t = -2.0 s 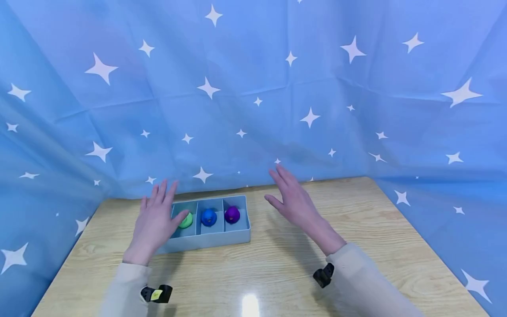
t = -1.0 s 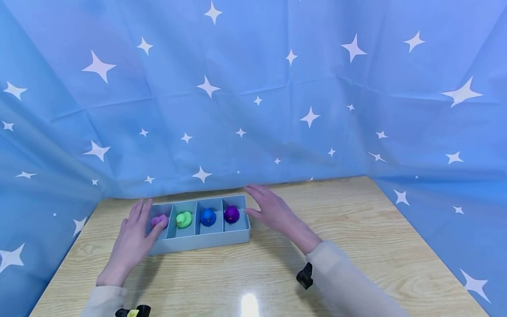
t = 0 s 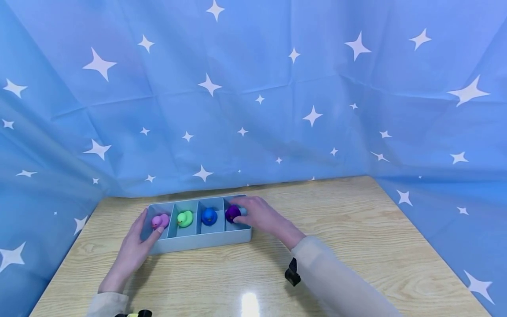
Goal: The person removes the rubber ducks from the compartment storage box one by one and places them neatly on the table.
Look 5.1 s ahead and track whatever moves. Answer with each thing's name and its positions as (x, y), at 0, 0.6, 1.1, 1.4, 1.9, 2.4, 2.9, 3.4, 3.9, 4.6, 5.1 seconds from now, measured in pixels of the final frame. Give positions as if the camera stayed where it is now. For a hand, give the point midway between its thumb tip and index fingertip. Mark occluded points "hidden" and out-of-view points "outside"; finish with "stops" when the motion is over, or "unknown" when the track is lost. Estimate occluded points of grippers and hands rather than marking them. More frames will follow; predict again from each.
purple rubber duck: (232, 214) (232, 214) (232, 214) (232, 214) (232, 214) (233, 214) (232, 216) (232, 216) (232, 214) (242, 196) (258, 198)
right hand: (237, 211) (237, 209) (237, 208) (235, 209) (237, 211) (237, 215) (235, 217) (235, 216) (234, 213) (248, 193) (264, 197)

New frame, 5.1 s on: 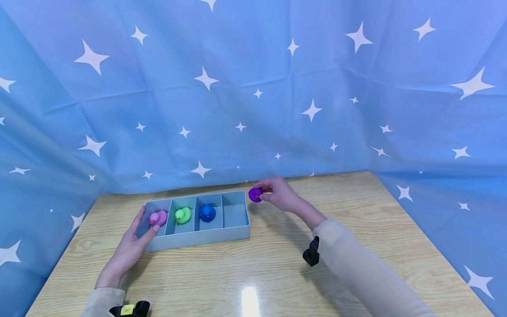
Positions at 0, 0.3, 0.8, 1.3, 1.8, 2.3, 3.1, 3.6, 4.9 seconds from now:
purple rubber duck: (256, 195) (261, 201) (265, 206) stops
right hand: (263, 193) (268, 200) (273, 206) (273, 206) (269, 201) (256, 194) (229, 203) (216, 205) (208, 211)

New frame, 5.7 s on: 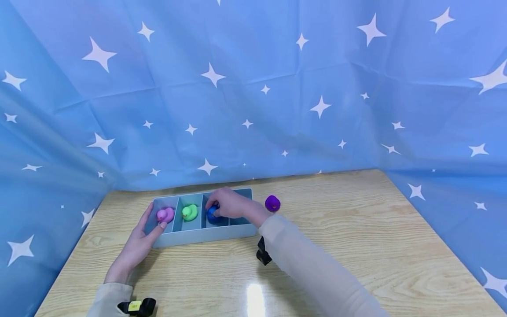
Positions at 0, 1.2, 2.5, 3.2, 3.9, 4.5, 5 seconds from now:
blue rubber duck: (214, 215) (237, 195) (280, 194) (290, 200) stops
right hand: (215, 212) (241, 193) (286, 193) (296, 200) (300, 200) (300, 200) (291, 190)

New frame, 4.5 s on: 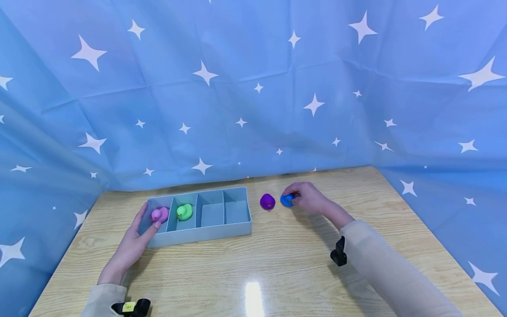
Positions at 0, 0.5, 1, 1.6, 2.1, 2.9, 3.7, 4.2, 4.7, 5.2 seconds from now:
right hand: (295, 199) (285, 188) (251, 189) (213, 202) (199, 204) (183, 204) (183, 206) (182, 212) stops

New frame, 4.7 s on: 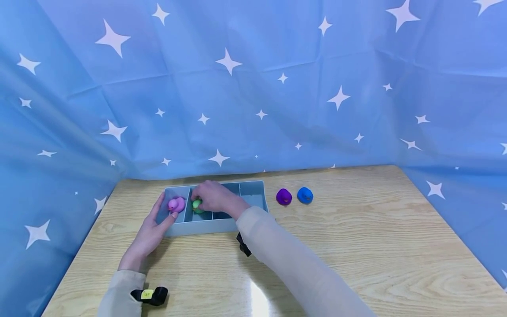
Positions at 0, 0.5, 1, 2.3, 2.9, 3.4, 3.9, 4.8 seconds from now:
green rubber duck: (197, 206) (197, 206) (196, 203) (257, 180) (294, 177) (311, 183) (321, 188) (328, 196)
right hand: (200, 206) (198, 205) (197, 202) (261, 178) (301, 175) (319, 181) (329, 186) (335, 194)

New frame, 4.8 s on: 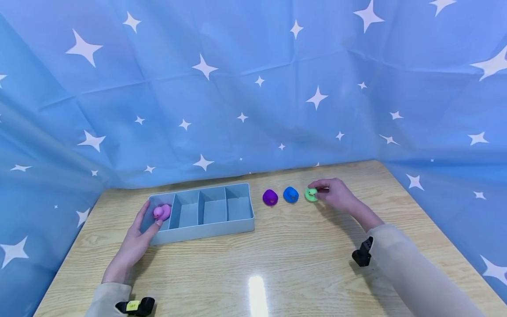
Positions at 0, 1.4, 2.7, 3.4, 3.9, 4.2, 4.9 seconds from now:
right hand: (319, 192) (318, 191) (256, 182) (220, 191) (207, 194) (200, 196) (166, 204)

